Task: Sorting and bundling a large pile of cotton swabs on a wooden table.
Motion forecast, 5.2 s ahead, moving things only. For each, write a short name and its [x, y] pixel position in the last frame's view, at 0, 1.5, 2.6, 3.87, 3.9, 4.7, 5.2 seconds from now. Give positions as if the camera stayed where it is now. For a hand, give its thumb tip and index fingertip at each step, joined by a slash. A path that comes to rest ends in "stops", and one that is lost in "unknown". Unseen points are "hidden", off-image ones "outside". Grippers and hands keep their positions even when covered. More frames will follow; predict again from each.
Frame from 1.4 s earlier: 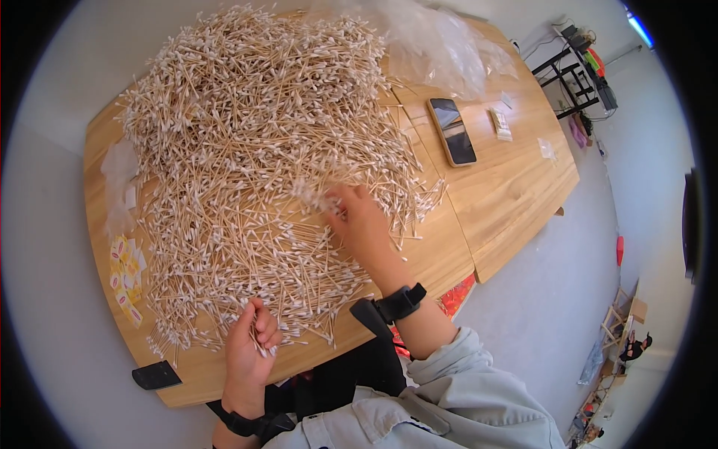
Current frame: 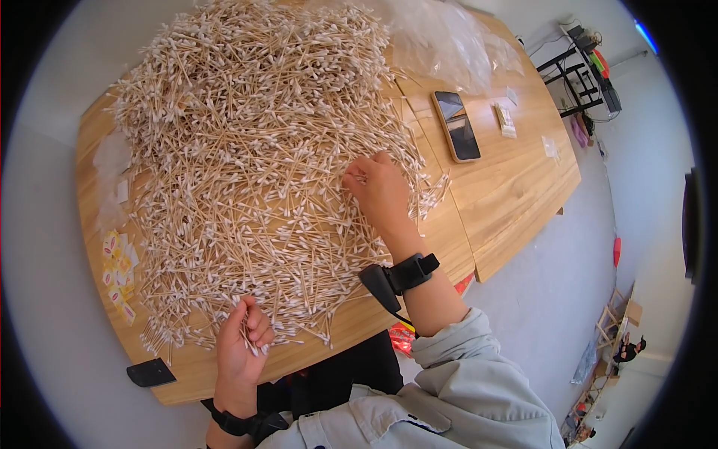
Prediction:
small bundle of cotton swabs: [249, 335] [264, 336] [262, 332] [266, 332] [266, 334] [249, 332] [270, 328]
left hand: [240, 304]/[249, 302] [255, 307]/[265, 306] [250, 304]/[260, 303] [252, 304]/[266, 297] [251, 306]/[264, 299] [238, 305]/[246, 301] [253, 299]/[264, 292]
right hand: [352, 179]/[354, 173] [345, 218]/[346, 211] [343, 216]/[348, 212] [291, 295]/[291, 283] [295, 283]/[295, 271] [312, 218]/[313, 213] [275, 321]/[275, 311]

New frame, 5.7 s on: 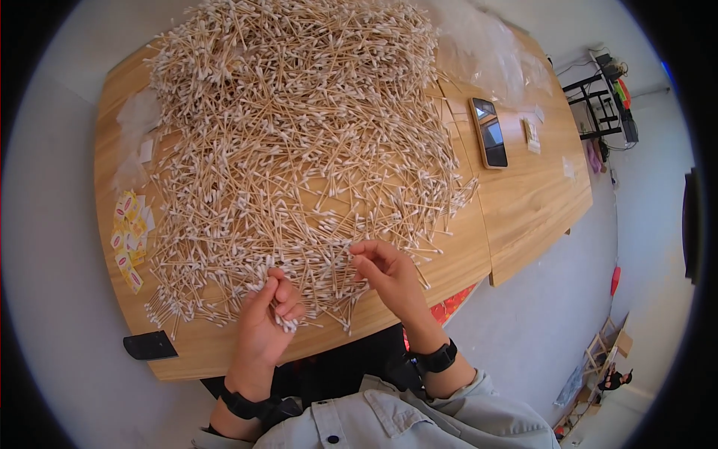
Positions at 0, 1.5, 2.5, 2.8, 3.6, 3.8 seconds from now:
small bundle of cotton swabs: [280, 313] [264, 316] [257, 313] [255, 313] [250, 313] hidden
left hand: [269, 279]/[279, 276] [252, 280]/[263, 280] unknown
right hand: [357, 260]/[352, 253] [371, 187]/[371, 177] [331, 191]/[328, 172] [360, 171]/[365, 149] [350, 163]/[349, 137] [361, 169]/[356, 144]

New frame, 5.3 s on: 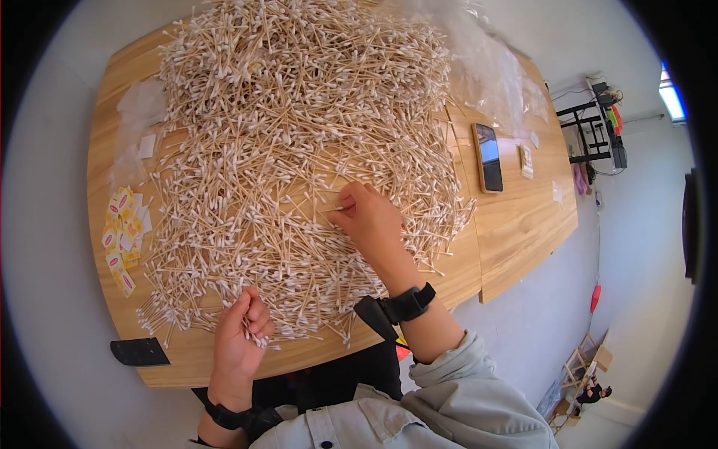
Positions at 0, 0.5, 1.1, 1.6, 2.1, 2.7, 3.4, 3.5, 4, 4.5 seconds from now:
small bundle of cotton swabs: [252, 329] [264, 328] [286, 316] [268, 325] [261, 324] [266, 304] [253, 318] stops
left hand: [244, 294]/[252, 294] [257, 290]/[267, 290] [269, 279]/[285, 275] [258, 289]/[269, 288] [249, 289]/[260, 287] [247, 274]/[266, 270] [239, 289]/[249, 283] stops
right hand: [336, 214]/[348, 202] [368, 196]/[361, 195] [294, 312]/[293, 293] [334, 205]/[337, 201] [346, 204]/[352, 197] [295, 278]/[292, 265] [335, 210]/[334, 208] [341, 207]/[338, 206] [351, 204]/[346, 196] [309, 211]/[304, 207]

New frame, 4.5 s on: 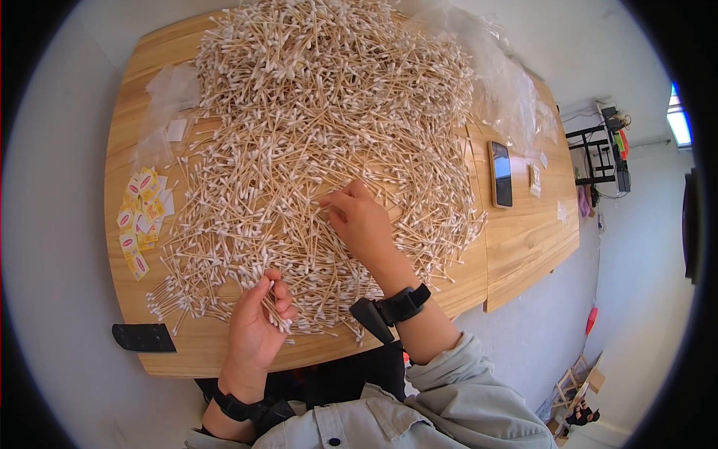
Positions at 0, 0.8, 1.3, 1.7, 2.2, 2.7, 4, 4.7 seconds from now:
small bundle of cotton swabs: [278, 313] [277, 315] [282, 313] [391, 332] [470, 353] [476, 340] hidden hidden
right hand: [334, 210]/[330, 206] [378, 200]/[380, 195] [306, 325]/[306, 320] [424, 310]/[398, 283] [477, 346]/[478, 336] [485, 338]/[487, 330] unknown

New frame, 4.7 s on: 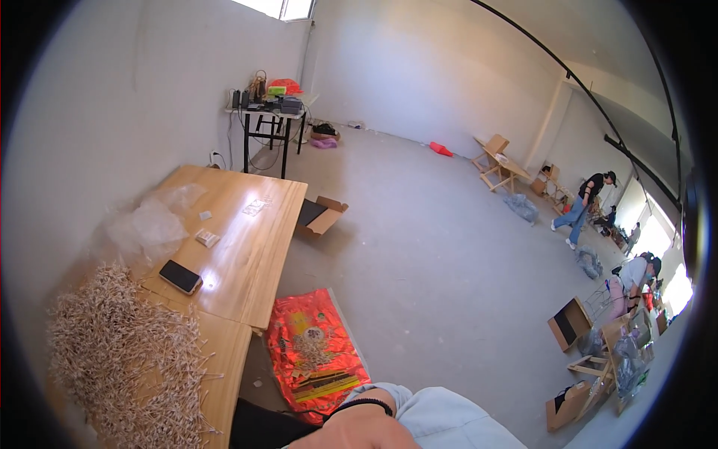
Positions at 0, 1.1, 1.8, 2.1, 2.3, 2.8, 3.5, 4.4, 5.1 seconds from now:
left hand: [240, 436]/[242, 425] outside outside [270, 446]/[272, 441] [307, 447]/[308, 441] outside outside outside outside
right hand: outside [267, 425]/[261, 423] [257, 424]/[259, 426] [251, 443]/[252, 446] [248, 444]/[247, 445] [250, 444]/[246, 444] [251, 438]/[247, 438] unknown

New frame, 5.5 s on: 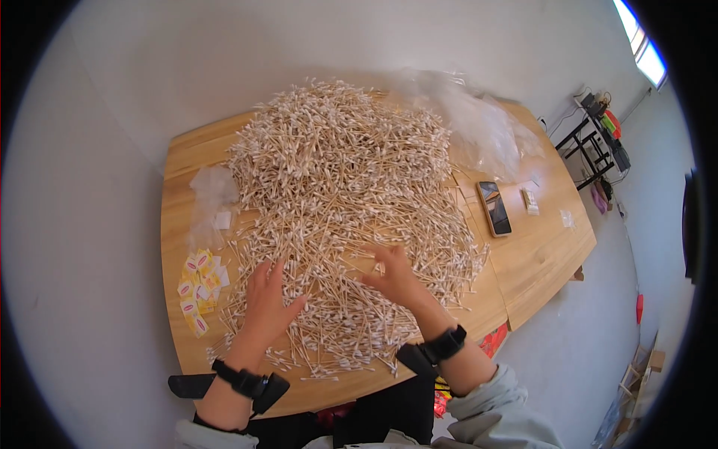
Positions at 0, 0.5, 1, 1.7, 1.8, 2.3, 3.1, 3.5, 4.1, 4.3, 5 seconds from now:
loose handful of cotton swabs: hidden [369, 210] [384, 214] hidden hidden hidden hidden hidden hidden hidden hidden
left hand: [301, 300]/[282, 262] [303, 245]/[290, 213] [293, 231]/[287, 212] [312, 323]/[315, 294] [306, 328]/[309, 302] [302, 342]/[302, 321] [233, 303]/[245, 295] [223, 313]/[237, 304] [224, 315]/[233, 313] [223, 317]/[230, 319] [230, 321]/[237, 323]
right hand: [363, 281]/[367, 245] [363, 222]/[365, 196] [393, 214]/[395, 200] [390, 245]/[387, 233] [375, 242]/[370, 229] [280, 237]/[281, 236] [240, 282]/[242, 277] [258, 232]/[262, 228] [232, 268]/[233, 265] [248, 263]/[247, 261] [283, 249]/[281, 242]

